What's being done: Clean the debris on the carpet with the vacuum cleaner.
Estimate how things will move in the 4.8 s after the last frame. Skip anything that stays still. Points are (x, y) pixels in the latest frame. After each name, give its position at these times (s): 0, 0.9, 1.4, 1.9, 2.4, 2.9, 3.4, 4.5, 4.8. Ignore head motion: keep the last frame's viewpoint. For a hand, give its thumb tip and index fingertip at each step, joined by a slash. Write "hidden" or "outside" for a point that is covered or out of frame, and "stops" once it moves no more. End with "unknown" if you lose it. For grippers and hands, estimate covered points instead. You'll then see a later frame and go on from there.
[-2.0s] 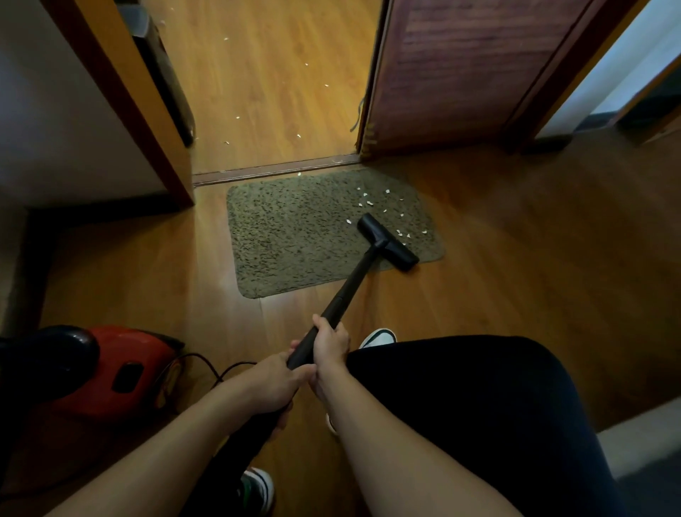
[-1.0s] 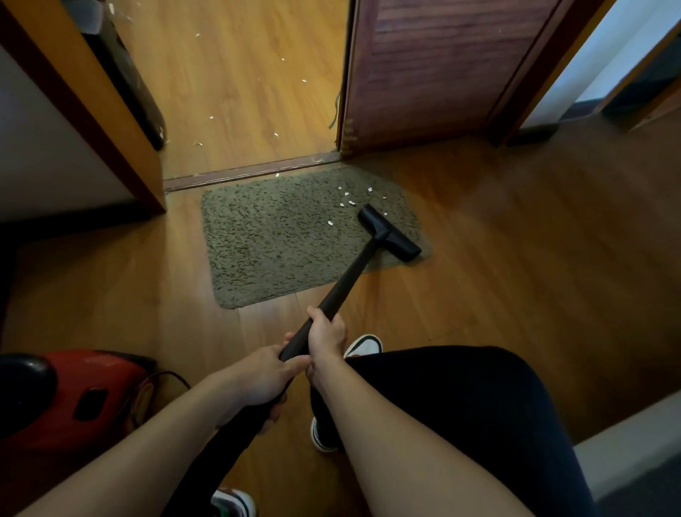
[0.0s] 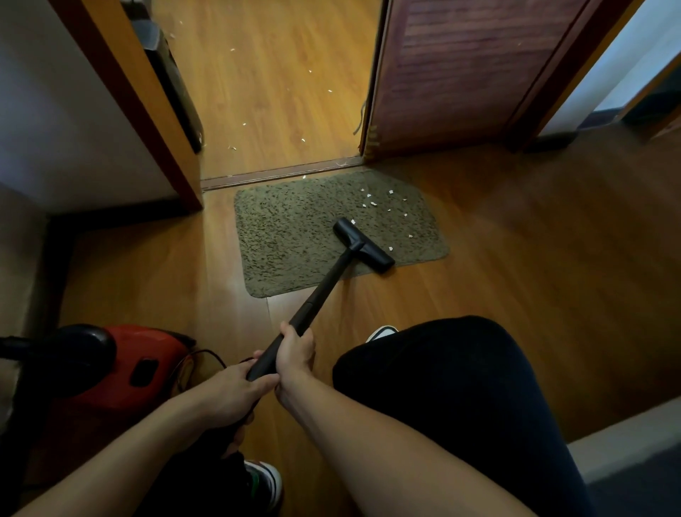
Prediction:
black vacuum wand with floor nozzle: (302, 318) (388, 270) (356, 295) (293, 333) (295, 327) (350, 318) (292, 332) (313, 261) (333, 244)
left hand: (279, 376)/(270, 371) (373, 308)/(359, 296) (333, 341)/(318, 325) (257, 394)/(251, 390) (263, 386)/(256, 377) (325, 371)/(314, 368) (259, 395)/(248, 399) (297, 302)/(284, 301) (322, 277)/(318, 277)
right hand: (280, 322)/(290, 327) (362, 276)/(363, 282) (326, 301)/(333, 307) (274, 340)/(292, 339) (277, 332)/(294, 333) (320, 325)/(333, 328) (272, 337)/(288, 339) (290, 270)/(300, 277) (311, 253)/(320, 263)

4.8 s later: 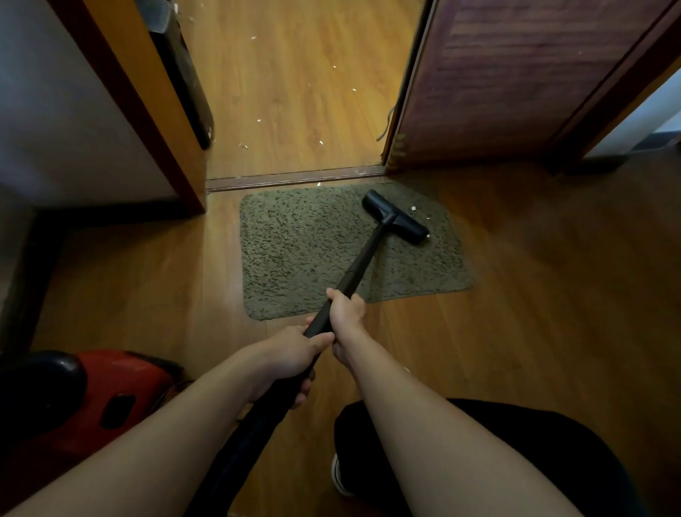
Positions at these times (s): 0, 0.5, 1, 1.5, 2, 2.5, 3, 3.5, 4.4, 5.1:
black vacuum wand with floor nozzle: (348, 284) (323, 312) (266, 361) (289, 318) (334, 263) (350, 254) (318, 318) (368, 335) (405, 274) (327, 330)
left hand: (331, 333)/(326, 326) (297, 378)/(283, 361) (228, 458)/(221, 458) (262, 388)/(253, 386) (319, 310)/(310, 320) (337, 299)/(328, 305) (291, 385)/(284, 380) (348, 404)/(344, 409) (393, 318)/(385, 315) (296, 406)/(285, 410)
right hand: (320, 290)/(329, 297) (294, 323)/(305, 324) (233, 375)/(248, 370) (269, 334)/(274, 335) (316, 277)/(324, 281) (332, 269)/(337, 273) (291, 329)/(299, 331) (346, 346)/(352, 346) (377, 281)/(381, 289) (297, 341)/(306, 340)

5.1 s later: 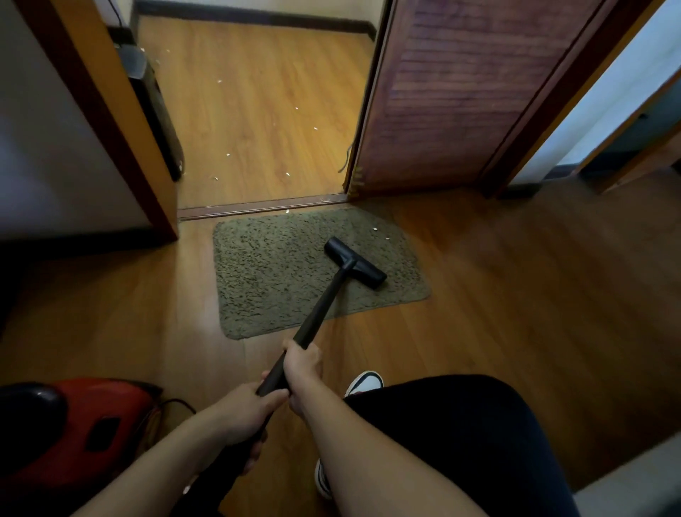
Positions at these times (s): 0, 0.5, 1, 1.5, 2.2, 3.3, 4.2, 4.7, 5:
black vacuum wand with floor nozzle: (306, 333) (299, 337) (330, 291) (338, 272) (358, 264) (236, 307) (266, 249) (246, 282) (228, 313)
left hand: (286, 394)/(274, 401) (279, 400)/(269, 404) (317, 330)/(313, 333) (326, 307)/(319, 316) (349, 296)/(342, 305) (222, 356)/(214, 357) (262, 282)/(255, 287) (237, 325)/(227, 325) (211, 365)/(205, 360)
right hand: (279, 346)/(286, 347) (274, 350)/(283, 350) (307, 299)/(312, 304) (318, 281)/(323, 286) (335, 273)/(338, 279) (215, 322)/(226, 324) (252, 264)/(258, 270) (227, 297)/(235, 301) (205, 331)/(217, 330)

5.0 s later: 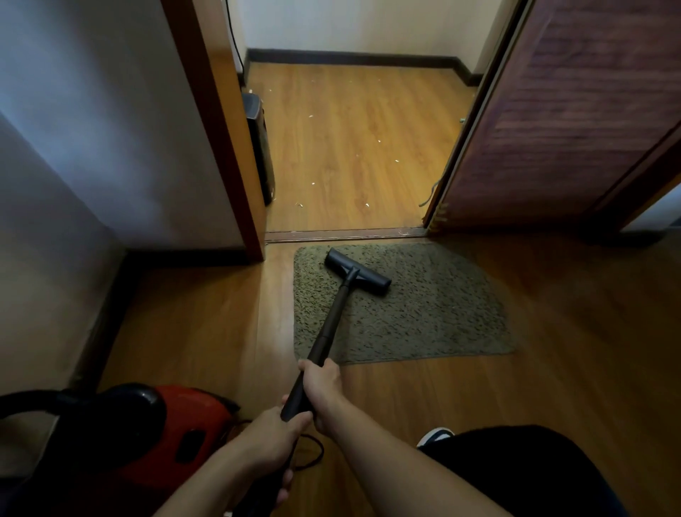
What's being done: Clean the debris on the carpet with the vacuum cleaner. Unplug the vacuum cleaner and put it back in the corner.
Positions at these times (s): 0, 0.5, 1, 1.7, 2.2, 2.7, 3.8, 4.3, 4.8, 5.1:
black vacuum wand with floor nozzle: (319, 351) (352, 361) (448, 335) (385, 380) (291, 384) (259, 343) (174, 330) (166, 344) (168, 355) (167, 361)
left hand: (307, 408)/(297, 398) (343, 421)/(331, 421) (442, 379)/(432, 383) (357, 440)/(335, 462) (262, 424)/(224, 434) (223, 366)/(204, 359) (198, 453)/(180, 444) (215, 467)/(177, 455) (220, 470)/(184, 453) (217, 473)/(185, 449)
right hand: (295, 364)/(303, 363) (330, 371)/(335, 375) (419, 341)/(426, 350) (356, 381)/(368, 386) (285, 393)/(306, 349) (234, 376)/(217, 344) (151, 354)/(137, 333) (143, 365)/(130, 337) (143, 382)/(131, 352) (144, 387)/(131, 358)

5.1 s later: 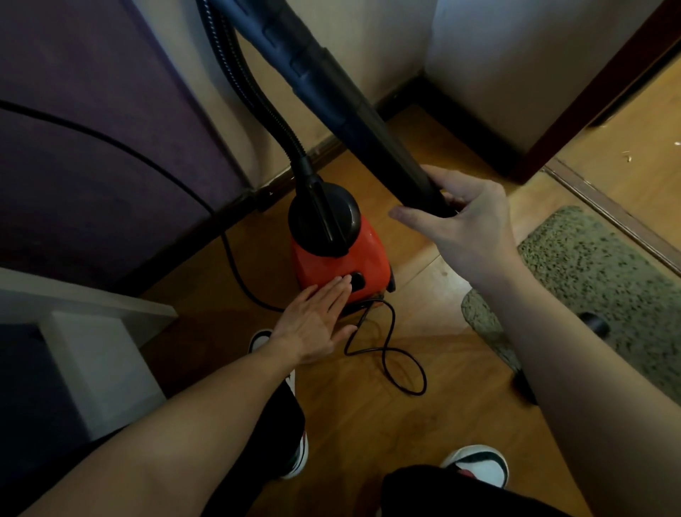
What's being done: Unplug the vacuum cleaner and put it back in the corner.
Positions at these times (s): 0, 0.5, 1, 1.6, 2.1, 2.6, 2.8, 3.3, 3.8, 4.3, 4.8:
black vacuum wand with floor nozzle: (431, 205) (428, 206) (424, 215) (369, 183) (158, 64) outside outside outside outside outside outside
left hand: (355, 324)/(349, 281) (361, 338)/(347, 285) (355, 292)/(338, 244) (167, 268)/(130, 155) unknown
right hand: (394, 209)/(406, 170) (393, 211)/(403, 174) (385, 229)/(389, 201) (337, 210)/(333, 181) (116, 137)/(135, 115) outside outside outside outside outside outside

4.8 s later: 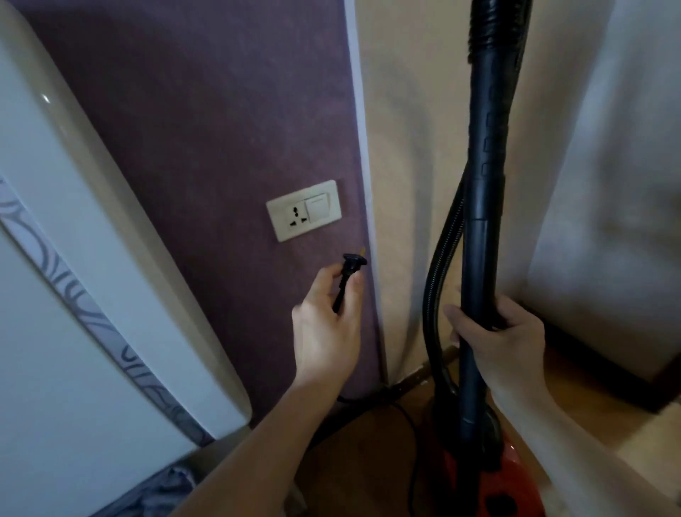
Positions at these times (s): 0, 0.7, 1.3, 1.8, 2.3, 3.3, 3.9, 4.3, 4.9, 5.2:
black vacuum wand with floor nozzle: (478, 304) (670, 395) (629, 386) (623, 383) (624, 378) hidden hidden hidden hidden hidden
red canister vacuum cleaner: (484, 469) (484, 469) (489, 471) (484, 473) (484, 473) outside hidden hidden hidden hidden
black power plug with cord: (352, 263) (453, 408) (463, 399) (455, 402) (465, 403) outside hidden hidden hidden hidden
left hand: (352, 275)/(356, 268) (472, 429)/(454, 416) (498, 415)/(473, 414) (494, 414)/(469, 417) (495, 411)/(493, 428) outside unknown
right hand: (448, 311)/(452, 304) (623, 397)/(633, 374) (588, 385)/(602, 372) (583, 378)/(597, 379) (589, 373)/(601, 376) unknown

